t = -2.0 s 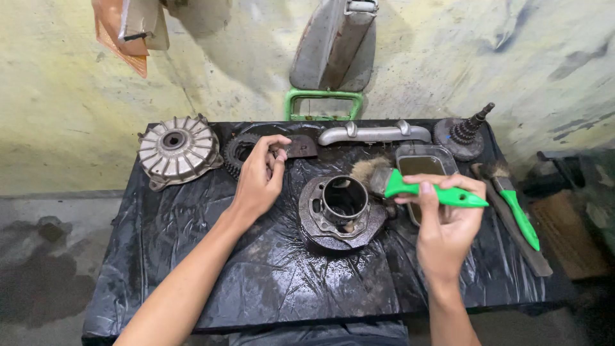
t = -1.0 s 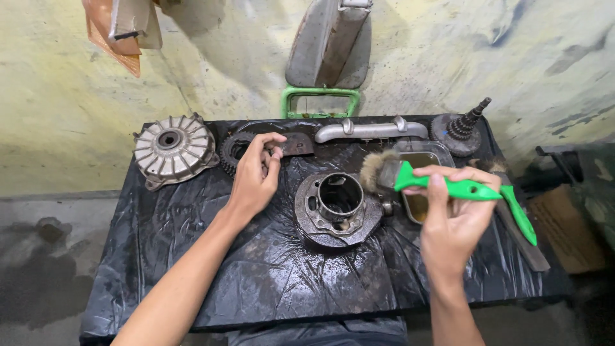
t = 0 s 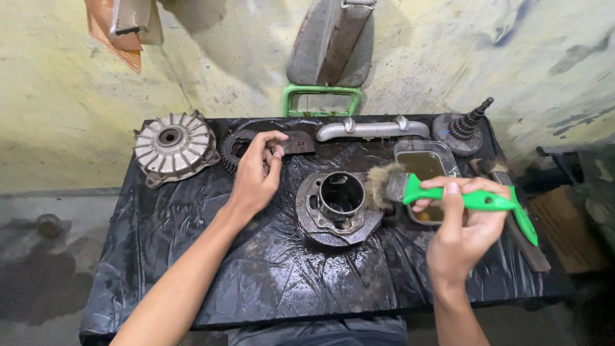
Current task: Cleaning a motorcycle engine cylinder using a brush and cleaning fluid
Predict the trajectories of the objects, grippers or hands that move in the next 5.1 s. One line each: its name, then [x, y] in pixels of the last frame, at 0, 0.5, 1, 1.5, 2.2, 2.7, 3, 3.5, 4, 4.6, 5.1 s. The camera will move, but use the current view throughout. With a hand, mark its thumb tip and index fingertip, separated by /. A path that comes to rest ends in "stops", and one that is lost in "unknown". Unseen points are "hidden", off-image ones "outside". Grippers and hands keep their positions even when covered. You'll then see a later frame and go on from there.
green-handled paintbrush: [432, 193] [427, 210] [433, 195] [429, 221] [402, 172] [432, 200] [369, 148] [314, 184] [335, 144] [415, 177] [430, 195]
right hand: [453, 184]/[469, 193] [446, 208]/[461, 217] [458, 185]/[473, 191] [448, 221]/[464, 231] [416, 171]/[429, 175] [454, 196]/[466, 205] [376, 136]/[387, 134] [304, 176]/[306, 167] [326, 137]/[326, 132] [419, 161]/[428, 160] [443, 176]/[457, 180]

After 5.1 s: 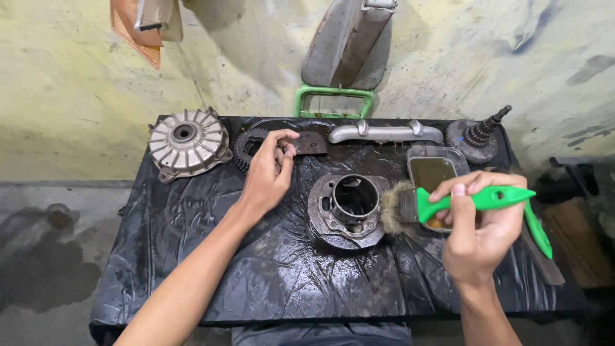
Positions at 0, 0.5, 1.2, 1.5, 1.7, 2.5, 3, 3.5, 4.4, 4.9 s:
green-handled paintbrush: [447, 203] [427, 189] [431, 190] [445, 221] [452, 238] [437, 269] [423, 190] [451, 242] [435, 266] [446, 193]
right hand: [460, 184]/[476, 189] [441, 180]/[451, 188] [445, 188]/[459, 194] [461, 217]/[479, 229] [468, 239]/[486, 250] [454, 272]/[470, 285] [435, 190]/[446, 195] [465, 247]/[483, 258] [451, 268]/[469, 279] [458, 187]/[473, 194]

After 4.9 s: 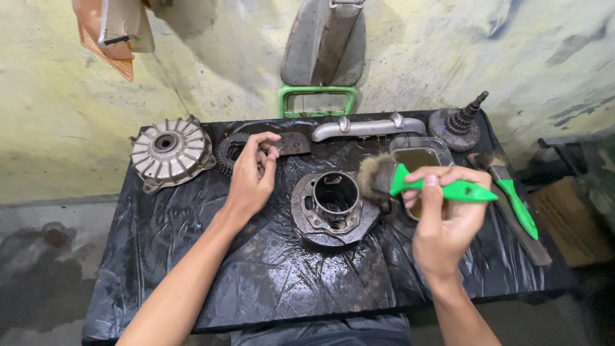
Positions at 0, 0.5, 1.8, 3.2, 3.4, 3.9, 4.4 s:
green-handled paintbrush: [422, 183] [423, 208] [419, 209] [366, 269] [380, 267] [406, 253] [391, 256]
right hand: [433, 175]/[447, 181] [435, 207]/[448, 211] [430, 217]/[425, 215] [398, 321]/[369, 300] [415, 315]/[386, 301] [443, 284]/[410, 285] [410, 301]/[389, 286]

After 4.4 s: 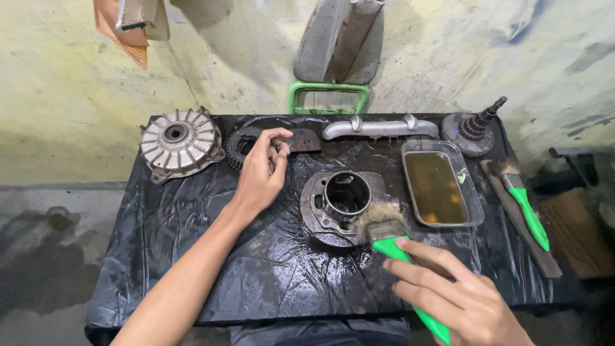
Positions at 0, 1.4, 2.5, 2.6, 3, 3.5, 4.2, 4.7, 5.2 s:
green-handled paintbrush: [401, 261] [374, 244] [365, 234] [395, 228] [374, 151] [328, 230] [316, 277] [422, 273] [370, 272]
right hand: [420, 309]/[398, 291] [373, 255]/[371, 249] [369, 236]/[362, 234] [400, 224]/[394, 226] [372, 150]/[370, 150] [329, 235]/[323, 235] [320, 299]/[314, 294] [427, 284]/[429, 281] [386, 286]/[382, 283]

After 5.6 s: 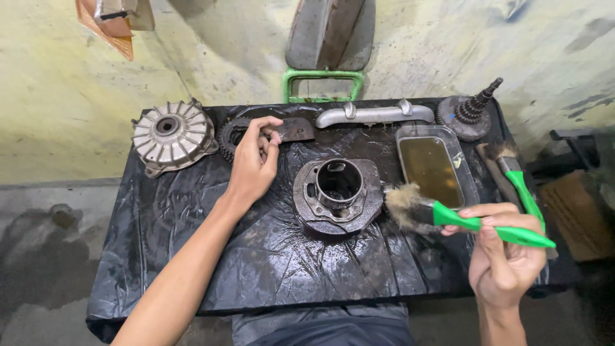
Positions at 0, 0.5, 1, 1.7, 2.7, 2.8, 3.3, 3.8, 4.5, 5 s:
green-handled paintbrush: [461, 219] [438, 237] [416, 256] [446, 231] [433, 241] [433, 240] [423, 221] [424, 204] [447, 178] [462, 194]
right hand: [488, 227]/[489, 224] [451, 260]/[451, 220] [435, 277]/[417, 248] [463, 253]/[452, 227] [448, 259]/[436, 235] [447, 256]/[437, 235] [435, 233]/[418, 223] [439, 215]/[431, 207] [470, 169]/[457, 172] [490, 184]/[475, 186]

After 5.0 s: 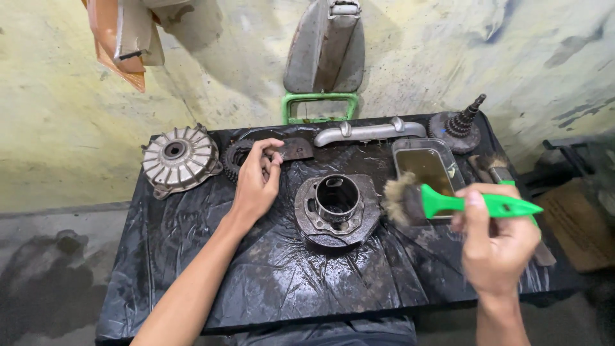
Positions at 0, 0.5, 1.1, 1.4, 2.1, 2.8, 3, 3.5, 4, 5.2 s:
green-handled paintbrush: [452, 203] [523, 197] [514, 195] [527, 198] [482, 204] [418, 188] [429, 164] [387, 142] [405, 138] [385, 137]
clear plastic tray of cleaning fluid: [427, 173] [427, 173] [432, 179] [443, 182] stops
left hand: [274, 162]/[281, 145] [274, 162]/[281, 144] [274, 162]/[281, 144] [274, 161]/[281, 145] [276, 164]/[283, 147] [275, 161]/[282, 143] [276, 162]/[282, 143] [275, 159]/[283, 142] [233, 144]/[250, 132] [245, 149]/[266, 143]
right hand: [476, 192]/[464, 195] [493, 189]/[480, 168] [466, 181]/[482, 188] [476, 184]/[500, 198] [511, 188]/[486, 194] [444, 156]/[439, 156] [462, 138]/[461, 141] [406, 103]/[400, 106] [425, 93]/[418, 98] [411, 105]/[406, 108]

